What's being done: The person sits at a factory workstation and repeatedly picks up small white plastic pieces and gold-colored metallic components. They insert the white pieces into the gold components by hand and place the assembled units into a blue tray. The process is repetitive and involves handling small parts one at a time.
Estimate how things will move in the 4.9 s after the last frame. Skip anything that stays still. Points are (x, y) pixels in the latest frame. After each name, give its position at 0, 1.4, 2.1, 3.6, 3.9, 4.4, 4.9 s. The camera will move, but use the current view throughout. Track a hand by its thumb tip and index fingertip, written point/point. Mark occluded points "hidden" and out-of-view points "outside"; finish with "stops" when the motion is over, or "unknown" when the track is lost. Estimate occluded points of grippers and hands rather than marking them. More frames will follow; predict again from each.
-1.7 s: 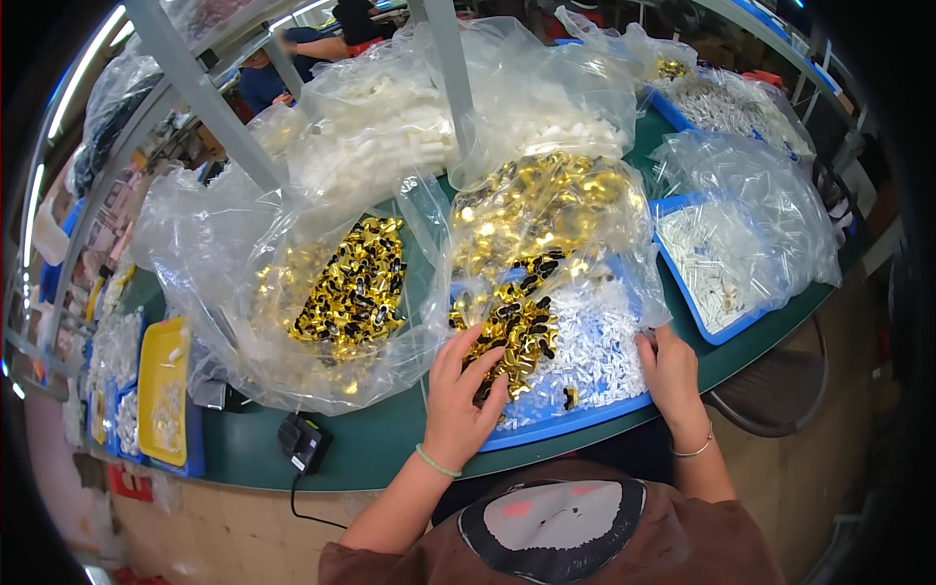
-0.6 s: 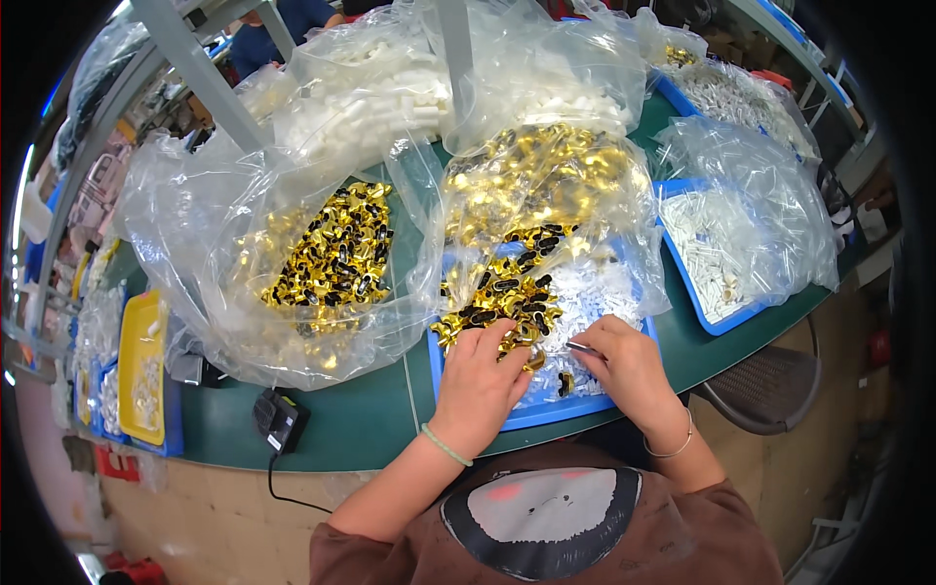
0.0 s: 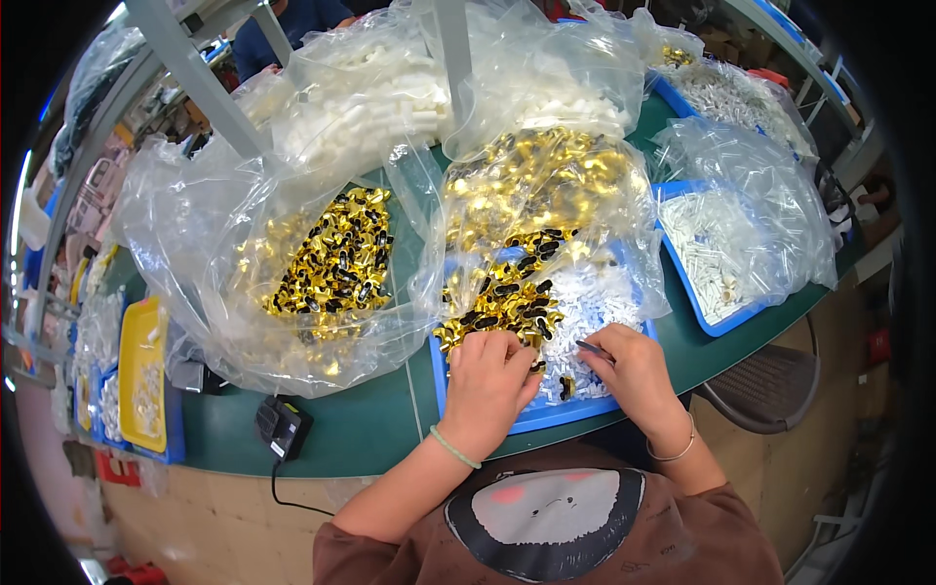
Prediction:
metal tweezers: (592, 350) (570, 365) (595, 359) (593, 350) (595, 360) (591, 356) (611, 353)
gold and black metallic component: hidden (517, 358) (535, 364) (542, 373) (542, 382) (538, 371) (512, 360)
left hand: (533, 382)/(532, 364) (510, 367)/(523, 345) (522, 367)/(539, 343) (531, 378)/(543, 358) (529, 382)/(551, 369) (524, 373)/(544, 362) (504, 371)/(518, 352)
right hand: (587, 356)/(592, 346) (559, 377)/(558, 365) (555, 373)/(553, 367) (552, 377)/(557, 367) (552, 384)/(549, 364) (553, 373)/(546, 359) (593, 369)/(587, 354)

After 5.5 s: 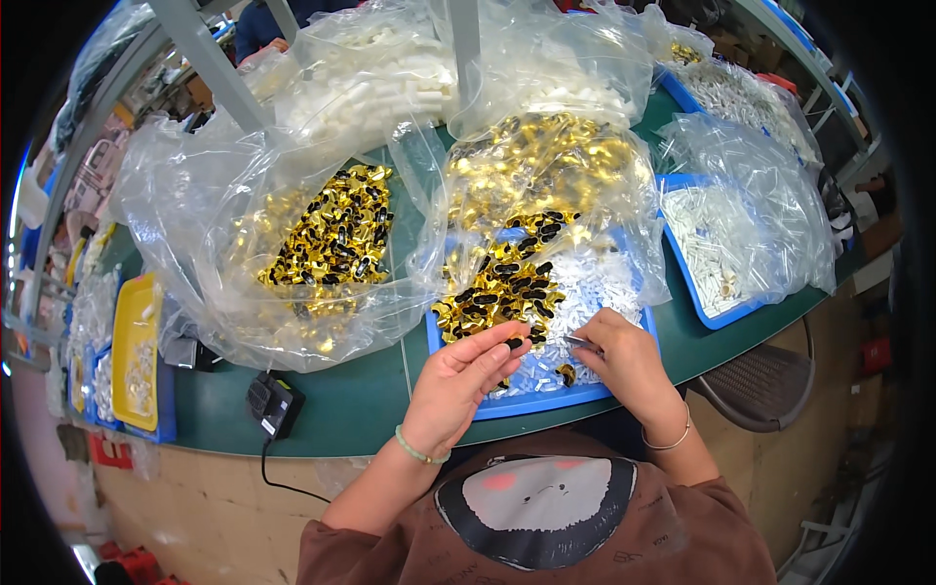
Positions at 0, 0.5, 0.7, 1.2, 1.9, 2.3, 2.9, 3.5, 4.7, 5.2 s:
metal tweezers: (584, 344) (598, 339) (572, 348) (567, 350) (567, 345) (556, 341) (559, 343) (558, 355) (588, 365) (585, 360)
small white plastic piece: hidden (566, 344) (535, 353) (540, 346) (536, 345) hidden hidden hidden hidden hidden
right hand: (581, 351)/(583, 339) (572, 351)/(576, 341) (548, 361)/(553, 349) (558, 352)/(560, 340) (549, 349)/(553, 338) (539, 346)/(547, 334) (542, 348)/(546, 339) (540, 354)/(548, 343) (571, 368)/(578, 351) (566, 364)/(572, 353)

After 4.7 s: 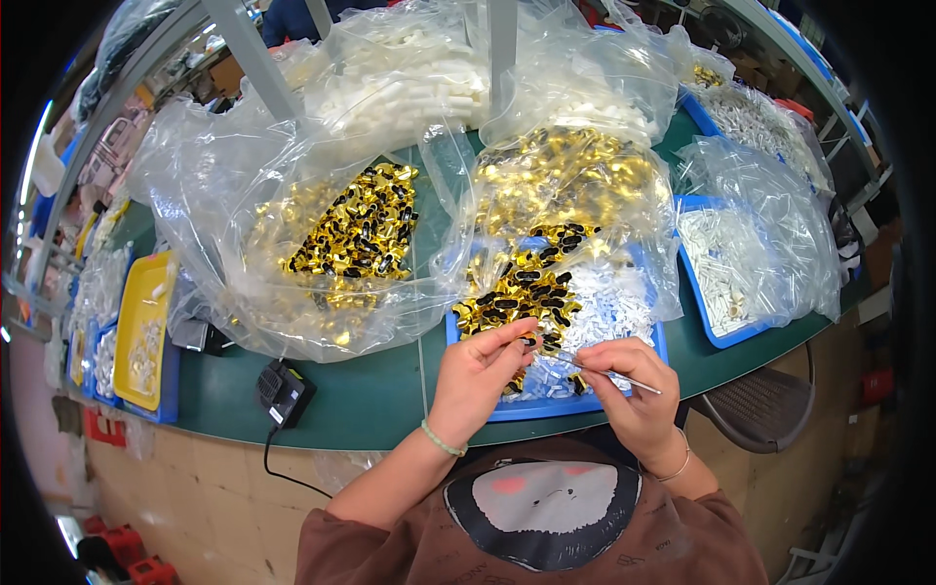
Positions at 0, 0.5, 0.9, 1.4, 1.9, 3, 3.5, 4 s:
metal tweezers: (603, 373) (600, 368) (598, 366) (593, 375) (579, 384) (572, 380) (570, 381) (570, 388)
right hand: (585, 375)/(594, 359) (581, 371)/(589, 360) (579, 367)/(584, 357) (575, 372)/(580, 363) (568, 386)/(569, 375) (565, 385)/(569, 375) (564, 387)/(567, 376) (567, 392)/(567, 387)

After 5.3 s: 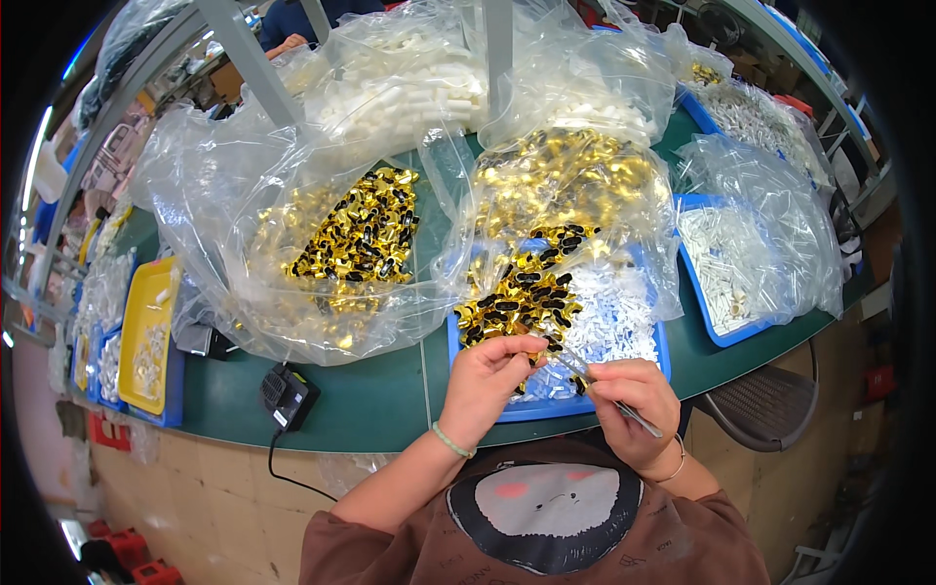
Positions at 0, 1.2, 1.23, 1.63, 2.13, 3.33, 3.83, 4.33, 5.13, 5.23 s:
metal tweezers: (604, 392) (632, 357) (633, 352) (586, 381) hidden (589, 350) (587, 357) (591, 350) (595, 340) (597, 338)
gold and black metallic component: (534, 357) (483, 313) (449, 290) hidden hidden hidden hidden hidden hidden hidden
gold and black metallic component: (579, 385) (579, 385) (579, 385) (576, 381) (538, 358) (539, 352) (538, 355) (538, 361) (511, 354) (527, 355)
left hand: (527, 357)/(542, 342) (488, 334)/(489, 302) (449, 312)/(443, 277) (501, 358)/(504, 325) (543, 362)/(552, 341) (537, 360)/(544, 336) (537, 368)/(542, 340) (539, 373)/(543, 346) (526, 362)/(534, 333) (523, 358)/(534, 332)
right hand: (589, 392)/(598, 384) (612, 361)/(617, 358) (622, 353)/(626, 352) (585, 388)/(583, 374) (572, 370)/(570, 348) (561, 359)/(562, 352) (560, 359)/(559, 354) (559, 369)/(561, 357) (590, 346)/(591, 337) (590, 344)/(592, 336)

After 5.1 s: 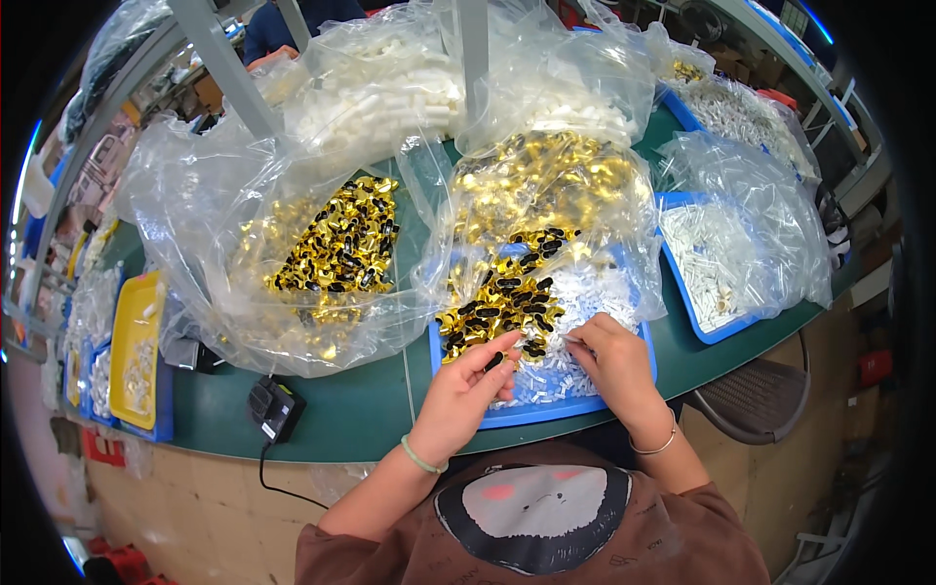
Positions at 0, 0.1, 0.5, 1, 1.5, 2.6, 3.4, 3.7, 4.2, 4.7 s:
metal tweezers: (579, 342) (581, 340) (601, 353) (572, 361) (572, 365) (560, 357) (579, 347) (606, 366) (618, 362) (570, 392)
gold and black metallic component: (494, 360) (511, 361) (517, 355) (520, 354) (525, 353) (528, 358) (529, 354) (531, 363) (511, 360) (507, 364)
small white plastic piece: hidden hidden (565, 350) (533, 357) (542, 359) (536, 345) (550, 340) hidden hidden hidden
left hand: (509, 367)/(517, 338) (506, 363)/(517, 337) (507, 358)/(521, 337) (504, 353)/(521, 330) (510, 353)/(524, 329) (518, 360)/(531, 336) (517, 362)/(533, 338) (521, 366)/(534, 349) (507, 360)/(522, 346) (499, 359)/(517, 345)
right hand: (574, 349)/(574, 340) (574, 346)/(576, 339) (572, 358)/(575, 347) (546, 359)/(552, 351) (545, 363)/(547, 354) (535, 358)/(545, 352) (559, 345)/(562, 335) (579, 349)/(573, 334) (610, 369)/(600, 354) (562, 402)/(563, 388)

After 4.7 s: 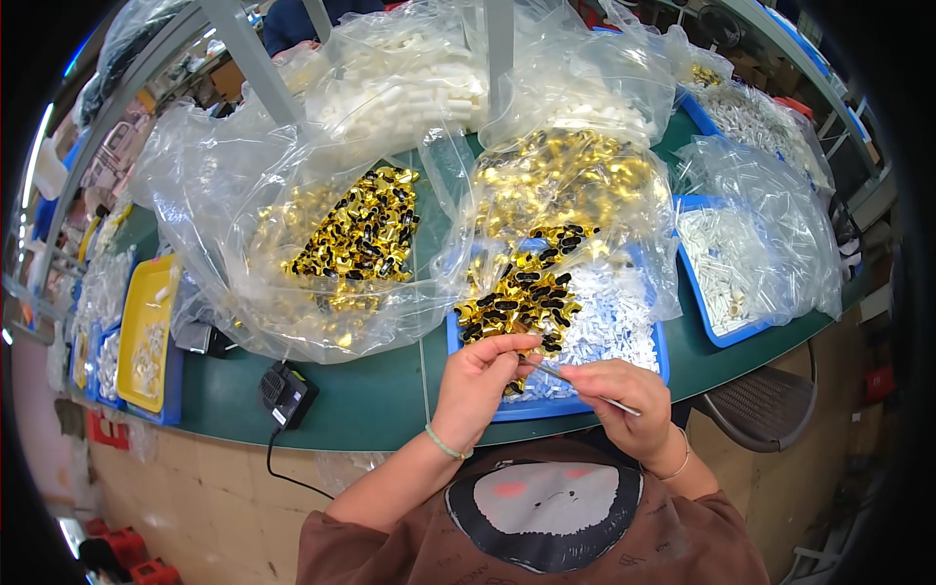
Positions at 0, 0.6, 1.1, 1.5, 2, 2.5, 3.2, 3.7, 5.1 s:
metal tweezers: (585, 388) (563, 382) (562, 382) (558, 387) (562, 386) (564, 390) hidden hidden hidden
left hand: (514, 353)/(532, 340) (516, 352)/(536, 333) (517, 357)/(536, 336) (514, 358)/(533, 335) (521, 357)/(537, 335) (520, 354)/(535, 339) (355, 253)/(342, 220) (528, 365)/(531, 329) (521, 353)/(531, 322)
right hand: (576, 397)/(579, 383) (563, 395)/(564, 382) (559, 393)/(561, 380) (560, 402)/(563, 391) (561, 396)/(563, 385) (565, 400)/(561, 389) (593, 360)/(588, 345) (563, 365)/(569, 355) (578, 365)/(574, 353)

